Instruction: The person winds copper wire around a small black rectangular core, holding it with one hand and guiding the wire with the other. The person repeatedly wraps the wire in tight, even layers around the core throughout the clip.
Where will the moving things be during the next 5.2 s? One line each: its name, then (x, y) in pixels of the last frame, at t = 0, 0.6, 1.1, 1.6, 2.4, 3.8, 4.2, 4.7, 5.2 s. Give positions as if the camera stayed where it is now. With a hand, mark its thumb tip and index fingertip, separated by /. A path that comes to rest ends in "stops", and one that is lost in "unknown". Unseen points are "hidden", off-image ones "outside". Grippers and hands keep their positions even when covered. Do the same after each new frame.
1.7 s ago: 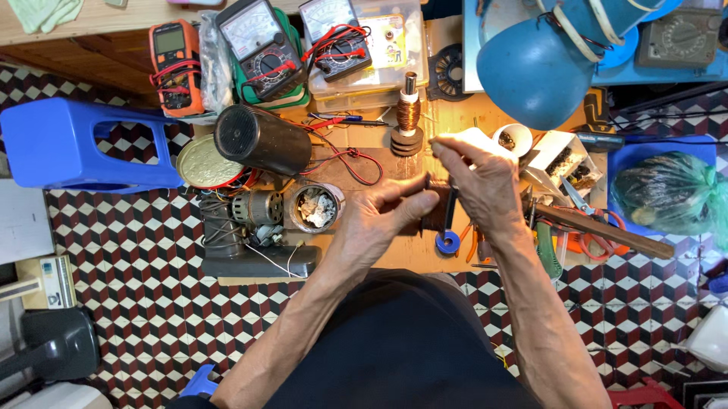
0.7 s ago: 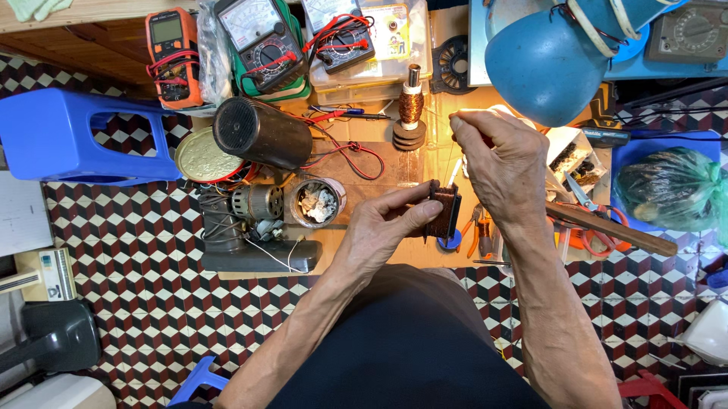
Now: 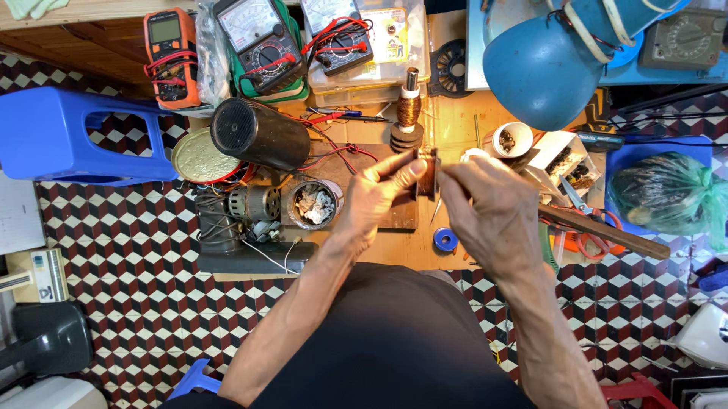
black rectangular core with copper windings: (425, 175) (445, 143) (452, 150) (456, 160) (425, 190) (431, 210) (433, 207) (430, 202) (422, 184)
thin copper wire strand: (438, 167) (446, 213) (443, 213) (440, 198) (423, 142) (439, 130) (443, 127) (444, 136) (432, 168)
left hand: (421, 165)/(425, 152) (433, 138)/(429, 116) (440, 146)/(436, 122) (441, 154)/(443, 130) (414, 185)/(416, 163) (423, 203)/(427, 189) (423, 203)/(425, 187) (425, 196)/(423, 183) (415, 178)/(412, 164)
right hand: (442, 176)/(444, 180) (451, 224)/(450, 221) (445, 226)/(443, 222) (447, 208)/(444, 202) (431, 147)/(428, 136) (446, 131)/(447, 123) (450, 130)/(450, 121) (452, 139)/(451, 133) (437, 181)/(439, 177)

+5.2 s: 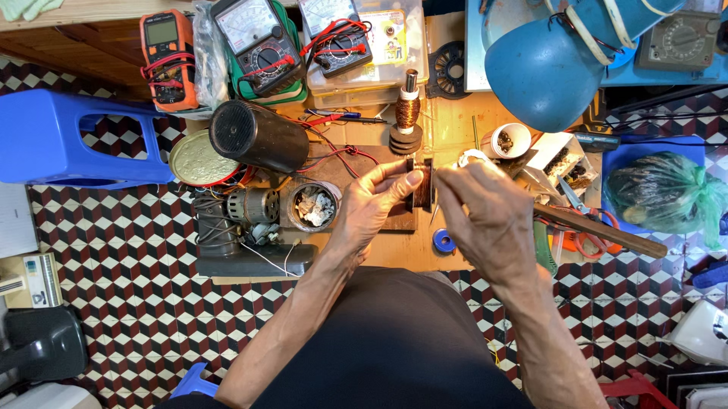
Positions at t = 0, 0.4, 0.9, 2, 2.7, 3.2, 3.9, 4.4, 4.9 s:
black rectangular core with copper windings: (422, 185) (428, 149) (441, 153) (447, 178) (438, 203) (436, 202) (439, 144) (445, 154) (442, 154)
thin copper wire strand: (432, 169) (432, 212) (434, 216) (440, 210) (440, 137) (441, 136) (432, 210) (430, 219) (428, 225)
left hand: (415, 179)/(412, 165) (416, 145)/(415, 126) (429, 146)/(425, 127) (436, 174)/(434, 153) (430, 196)/(433, 182) (427, 193)/(430, 179) (427, 137)/(427, 122) (430, 146)/(428, 125) (430, 146)/(426, 126)
right hand: (437, 182)/(440, 178) (437, 223)/(438, 216) (436, 230)/(437, 223) (451, 196)/(444, 194) (446, 138)/(444, 130) (447, 137)/(445, 130) (437, 223)/(436, 218) (435, 233)/(434, 227) (432, 239)/(432, 233)

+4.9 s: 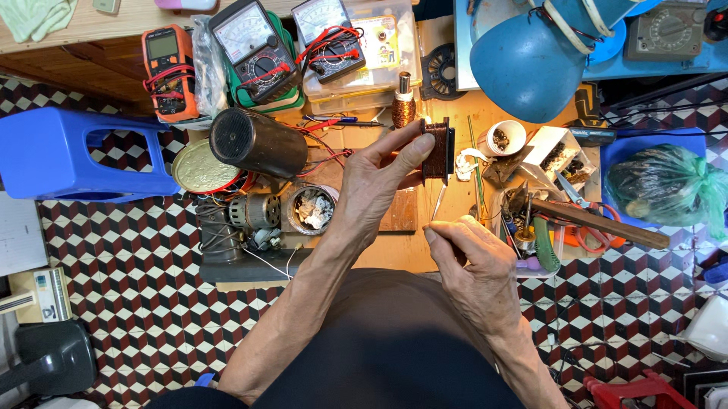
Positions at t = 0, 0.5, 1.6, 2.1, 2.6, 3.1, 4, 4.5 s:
black rectangular core with copper windings: (437, 151) (441, 161) (435, 207) (425, 192) (431, 202) (436, 201) (427, 181) (445, 154)
thin copper wire strand: (425, 222) (430, 201) (440, 135) (435, 150) (442, 134) (444, 133) (436, 167) (437, 201)
left hand: (423, 143)/(421, 125) (429, 153)/(427, 134) (426, 201)/(427, 185) (420, 185)/(414, 170) (426, 199)/(426, 180) (429, 201)/(431, 182) (420, 177)/(415, 160) (430, 147)/(428, 129)
right hand: (430, 235)/(429, 230) (440, 213)/(437, 207) (448, 135)/(446, 130) (445, 152)/(443, 150) (449, 133)/(447, 134) (452, 130)/(450, 131) (442, 173)/(442, 174) (440, 212)/(440, 206)

